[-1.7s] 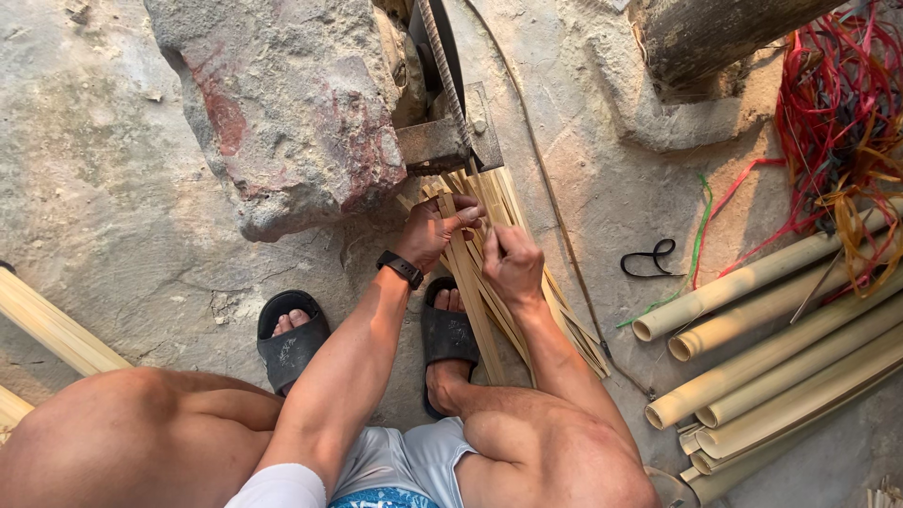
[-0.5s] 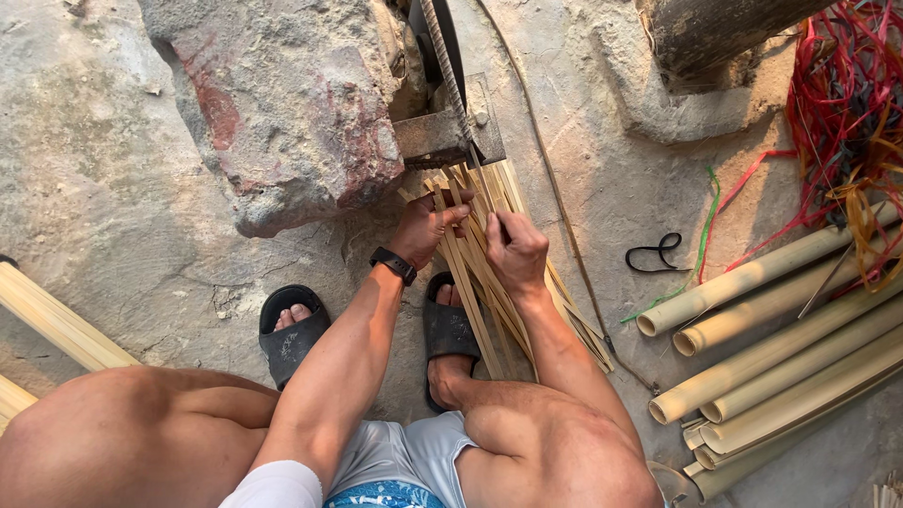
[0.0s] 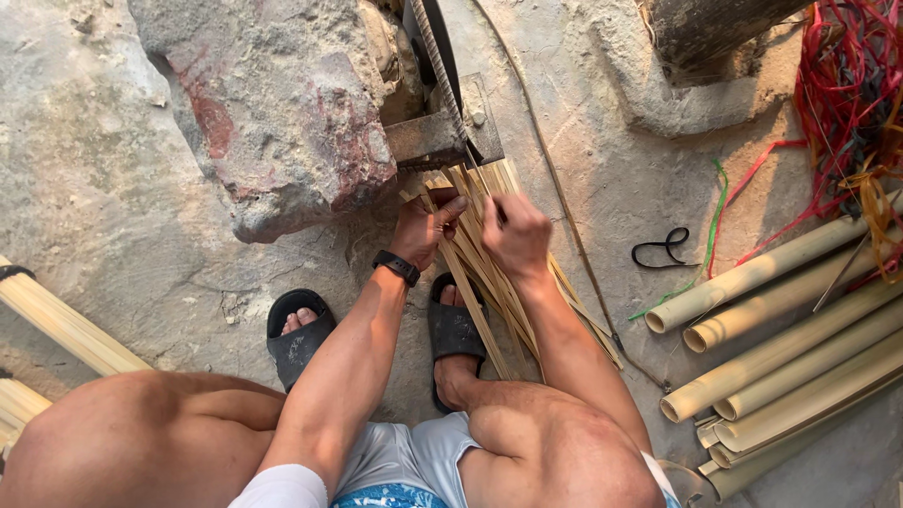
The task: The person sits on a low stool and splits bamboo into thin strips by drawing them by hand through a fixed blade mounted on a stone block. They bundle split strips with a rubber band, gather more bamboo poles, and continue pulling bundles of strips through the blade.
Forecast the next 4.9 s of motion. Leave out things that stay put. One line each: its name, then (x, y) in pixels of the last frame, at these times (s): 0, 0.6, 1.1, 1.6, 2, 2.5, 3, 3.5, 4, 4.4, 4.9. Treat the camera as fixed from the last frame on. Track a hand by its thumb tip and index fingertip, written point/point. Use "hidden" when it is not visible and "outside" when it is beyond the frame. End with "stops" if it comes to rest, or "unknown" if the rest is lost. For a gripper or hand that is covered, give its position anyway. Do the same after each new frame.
left hand: (468, 196)/(468, 195) (468, 210)/(469, 191) (474, 200)/(474, 194) (469, 205)/(472, 195) (472, 209)/(479, 185) (480, 211)/(479, 203) (471, 220)/(475, 206) (477, 201)/(478, 191) (465, 241)/(473, 232) (478, 209)/(484, 203) (461, 199)/(462, 195)
right hand: (488, 199)/(489, 198) (473, 176)/(474, 181) (490, 235)/(487, 238) (494, 202)/(495, 204) (490, 210)/(489, 208) (500, 224)/(507, 209) (480, 183)/(480, 190) (493, 236)/(490, 223) (479, 173)/(479, 178) (495, 245)/(500, 229) (478, 177)/(478, 177)

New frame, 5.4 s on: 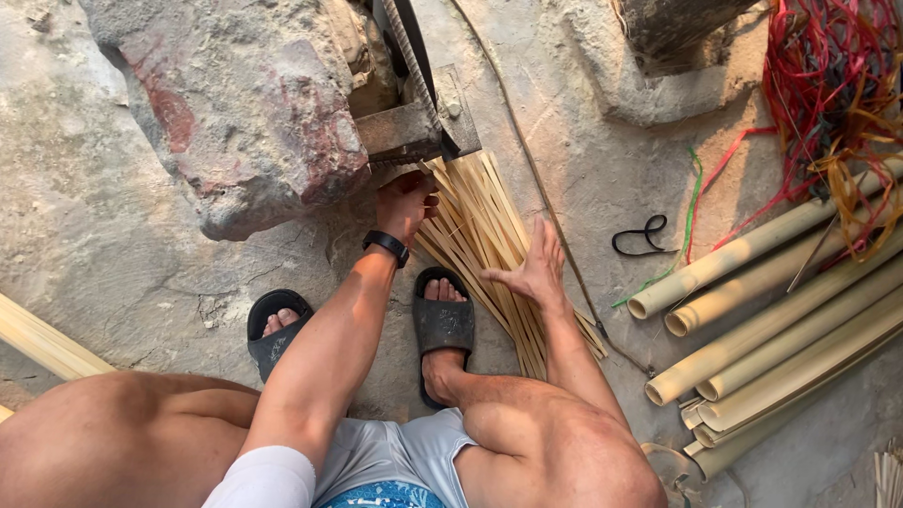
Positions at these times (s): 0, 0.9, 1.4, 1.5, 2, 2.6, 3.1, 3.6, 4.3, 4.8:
bundle of thin bamboo strips: (501, 261) (498, 287) (498, 287) (497, 286) (492, 290) (484, 292) (647, 307) (758, 315) (687, 317) (500, 339)
left hand: (434, 171)/(434, 169) (508, 299)/(540, 270) (519, 293)/(516, 281) (520, 293)/(515, 281) (510, 300)/(515, 298) (510, 348)/(522, 330) (608, 275)/(629, 256) (610, 252)/(639, 165) (589, 218)/(591, 163) (514, 222)/(508, 183)
right hand: (477, 274)/(538, 210) (500, 326)/(483, 323) (501, 319)/(485, 321) (498, 321)/(482, 328) (535, 322)/(510, 314) (539, 318)/(515, 308) (692, 314)/(697, 265) (647, 223)/(730, 154) (541, 219)/(598, 176) (498, 303)/(508, 286)

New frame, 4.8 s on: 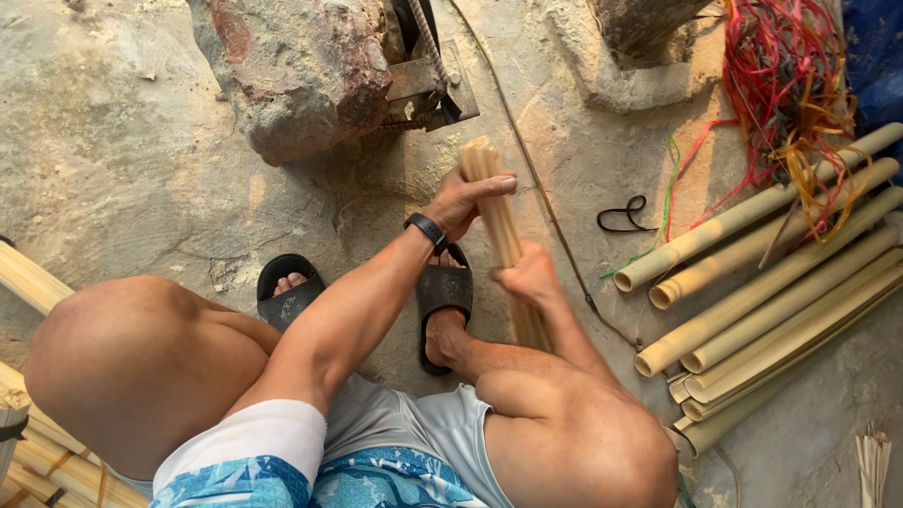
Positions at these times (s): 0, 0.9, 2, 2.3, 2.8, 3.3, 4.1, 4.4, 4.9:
bundle of thin bamboo strips: (505, 240) (462, 252) (461, 245) stops
left hand: (509, 185)/(502, 159) (443, 158)/(448, 166) (447, 170)/(452, 164) (440, 175)/(442, 168) (446, 171)/(444, 164) (450, 168)/(452, 170) stops
right hand: (494, 271)/(502, 258) (474, 174)/(474, 177) (473, 198)/(471, 193) (463, 163)/(463, 156) (458, 156)/(457, 156) (481, 201)/(491, 185) (481, 193)/(490, 177) (474, 181)/(471, 178) (476, 185)/(485, 170)

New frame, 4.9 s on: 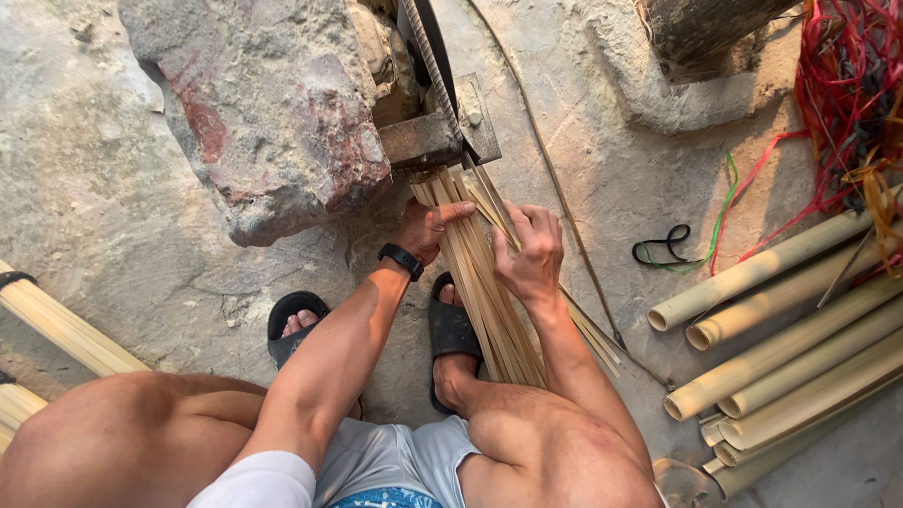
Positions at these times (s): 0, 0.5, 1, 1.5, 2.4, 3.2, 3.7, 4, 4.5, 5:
right hand: (498, 224)/(508, 207) (481, 193)/(482, 192) (496, 240)/(496, 231) (478, 188)/(478, 185) (496, 217)/(496, 217) (502, 227)/(501, 216) (495, 207)/(492, 198) (488, 239)/(489, 228) (497, 220)/(499, 222) (483, 192)/(485, 196)

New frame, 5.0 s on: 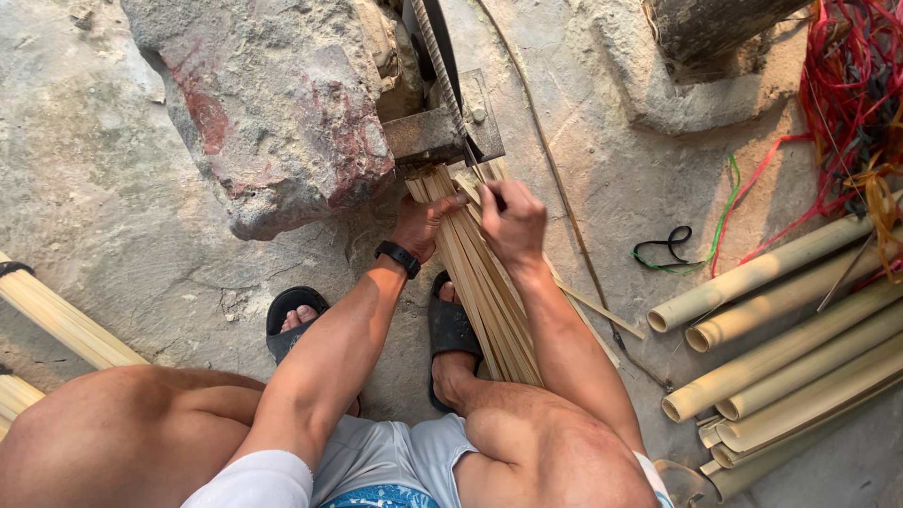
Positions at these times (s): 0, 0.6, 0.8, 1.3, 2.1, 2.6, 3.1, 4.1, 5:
bundle of thin bamboo strips: (477, 282) (442, 291) (456, 294) (476, 280) (474, 282) (477, 283) (481, 281) stops
left hand: (467, 195)/(466, 189) (401, 212)/(400, 204) (415, 193)/(416, 194) (465, 197)/(463, 189) (464, 199)/(468, 199) (467, 201)/(464, 189) (479, 198)/(484, 197) (476, 197)/(476, 192) (477, 197)/(475, 187)
right hand: (486, 190)/(488, 194) (450, 234)/(460, 233) (490, 235)/(491, 230) (484, 187)/(484, 191) (497, 211)/(495, 208) (486, 194)/(484, 197) (496, 225)/(494, 221) stops

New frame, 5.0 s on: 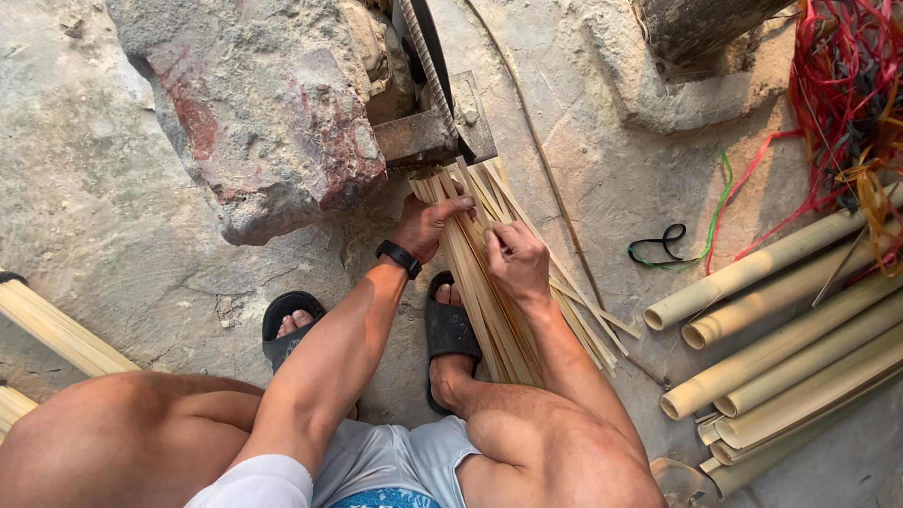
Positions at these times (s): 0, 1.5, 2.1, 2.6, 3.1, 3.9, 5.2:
right hand: (490, 232)/(487, 227) (494, 231)/(505, 217) (473, 199)/(473, 205) (502, 234)/(500, 223) (468, 176)/(469, 177) (470, 187)/(470, 179) (492, 217)/(489, 210)

